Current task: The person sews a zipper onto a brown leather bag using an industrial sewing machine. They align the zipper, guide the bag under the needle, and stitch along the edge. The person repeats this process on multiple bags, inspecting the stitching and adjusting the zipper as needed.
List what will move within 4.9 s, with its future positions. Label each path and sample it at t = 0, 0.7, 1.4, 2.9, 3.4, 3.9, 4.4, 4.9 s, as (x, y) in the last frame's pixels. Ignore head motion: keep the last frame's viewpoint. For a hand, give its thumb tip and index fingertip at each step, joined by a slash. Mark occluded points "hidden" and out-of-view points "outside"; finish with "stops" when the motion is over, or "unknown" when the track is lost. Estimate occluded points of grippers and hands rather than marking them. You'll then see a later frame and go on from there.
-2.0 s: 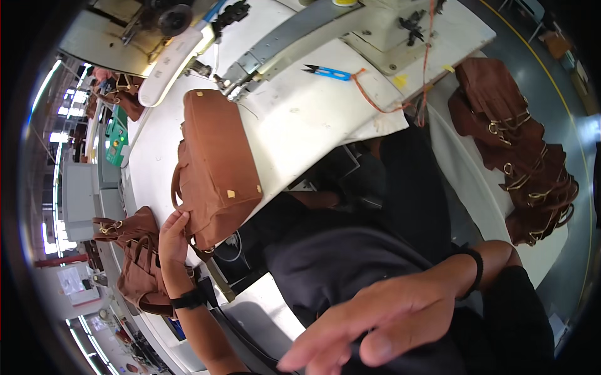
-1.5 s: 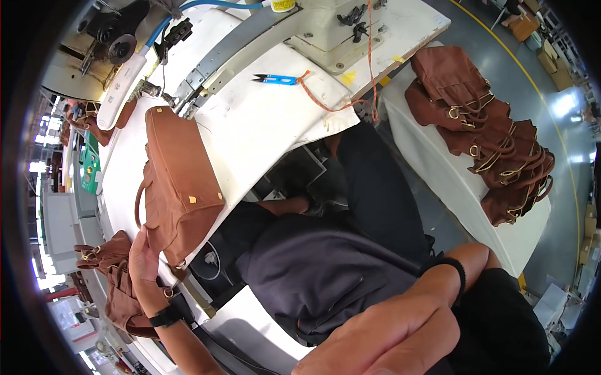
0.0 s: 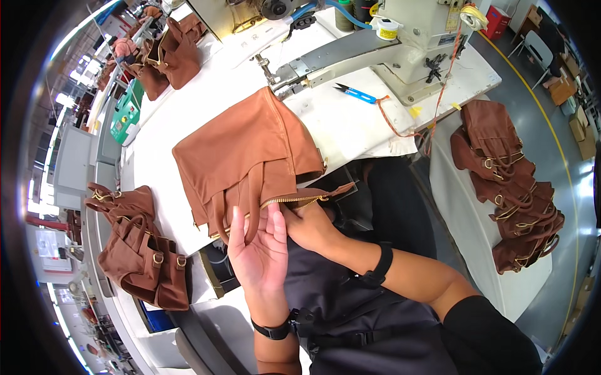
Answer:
brown leather bag with zipper: (246, 161) (223, 179) (228, 191) (218, 89) (211, 93) (216, 95) (222, 98) (224, 98)
left hand: (235, 217)/(249, 203) (211, 254)/(225, 220) (237, 217)/(263, 205) (253, 64)/(255, 51) (241, 79)/(250, 66) (241, 91)/(250, 77) (261, 81)/(274, 69) (253, 79)/(262, 62)
right hand: (275, 203)/(267, 202) (274, 210)/(256, 209) (281, 214)/(279, 238) (297, 80)/(292, 57) (287, 89)/(289, 56) (291, 105)/(294, 75) (309, 64)/(312, 52) (293, 69)/(294, 64)

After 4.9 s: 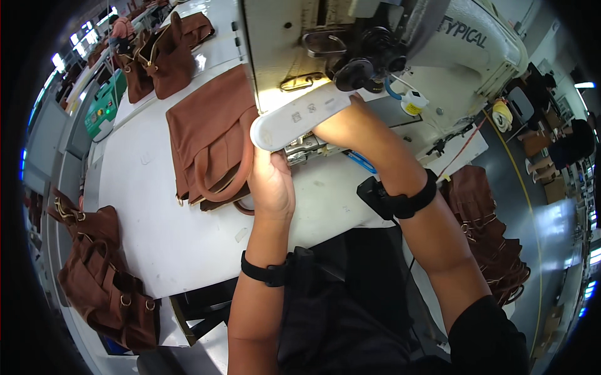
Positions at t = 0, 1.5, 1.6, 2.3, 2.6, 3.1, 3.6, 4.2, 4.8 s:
brown leather bag with zipper: (216, 136) (208, 138) (209, 138) (201, 143) (203, 150) (200, 149) (202, 165) (201, 151) (201, 148)
left hand: (259, 126)/(271, 104) (253, 122)/(263, 105) (254, 122)/(264, 105) (257, 142)/(261, 122) (262, 148)/(266, 127) (254, 141)/(262, 122) (233, 141)/(248, 125) (264, 133)/(264, 116) (259, 147)/(258, 126)
right hand: (298, 117)/(300, 110) (300, 109)/(303, 106) (301, 109)/(304, 107) (306, 122)/(310, 99) (304, 129)/(302, 113) (297, 122)/(303, 124) (278, 117)/(279, 121) (298, 113)/(307, 119) (305, 115)/(311, 107)

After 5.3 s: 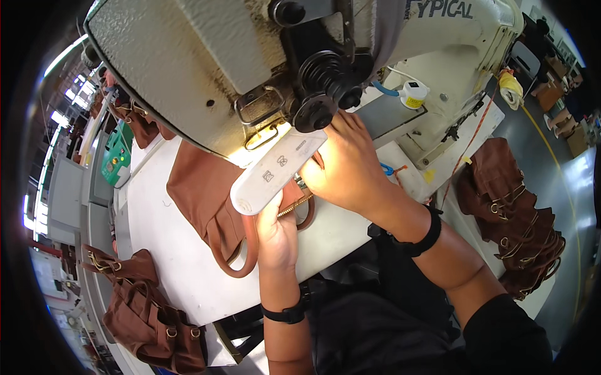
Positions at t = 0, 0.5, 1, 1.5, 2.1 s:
left hand: (272, 186)/(263, 163) (304, 228)/(290, 227) (287, 192)/(277, 197) (259, 191)/(231, 172) (273, 207)/(284, 180)

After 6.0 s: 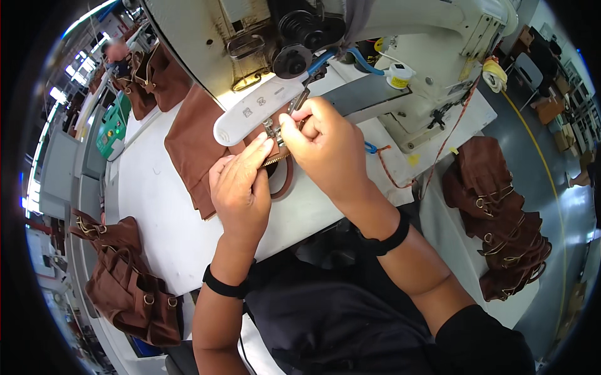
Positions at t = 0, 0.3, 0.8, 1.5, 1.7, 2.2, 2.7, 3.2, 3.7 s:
brown leather bag with zipper: (199, 145) (197, 152) (193, 149) (190, 144) (188, 141) (188, 147) (191, 146) stops
left hand: (258, 164)/(270, 144) (256, 167)/(266, 142) (256, 176)/(267, 152) (257, 166)/(267, 148) (256, 163)/(267, 146) (263, 156)/(268, 145) (261, 156)/(268, 145) (260, 150)/(264, 142) (260, 149)/(264, 142)
right hand: (285, 117)/(299, 122) (293, 151)/(294, 164) (278, 155)/(277, 170) (289, 142)/(282, 157) (289, 136)/(283, 156) (288, 131)/(297, 154) (286, 118)/(288, 132) (283, 121)/(287, 132) (283, 121)/(284, 130)

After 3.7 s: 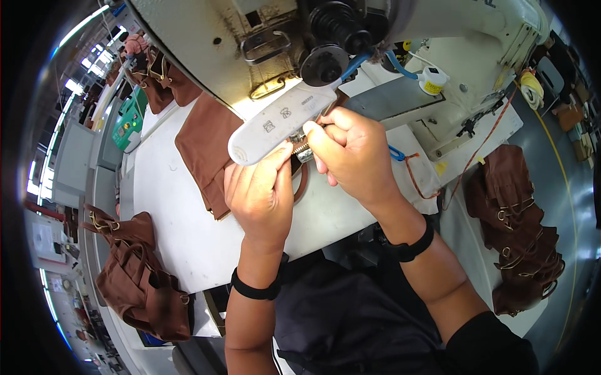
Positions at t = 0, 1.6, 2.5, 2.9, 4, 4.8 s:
brown leather bag with zipper: (208, 148) (218, 139) (212, 139) (210, 146) (206, 143) (229, 159)
sewing machine handwheel: (539, 23) hidden (539, 16) (543, 22) (524, 20) hidden
left hand: (283, 155)/(288, 149) (274, 158)/(290, 143) (273, 160)/(284, 144) (273, 159)/(287, 141) (276, 169)/(284, 156) (285, 122)/(311, 100)

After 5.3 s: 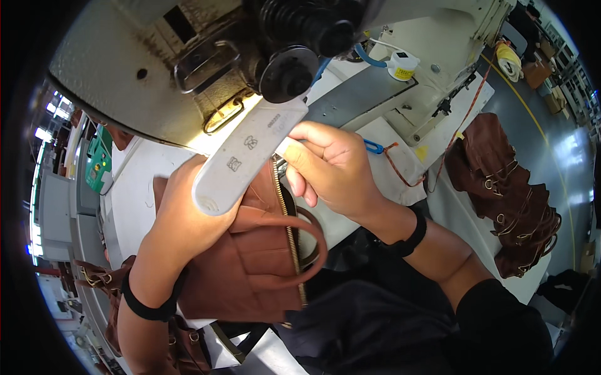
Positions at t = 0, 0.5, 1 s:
brown leather bag with zipper: (239, 255) (263, 262) (275, 281)
left hand: (243, 182)/(239, 165) (247, 173)/(247, 164) (274, 184)/(259, 200)
right hand: (282, 145)/(268, 145) (307, 154)/(300, 144) (306, 220)/(290, 212)

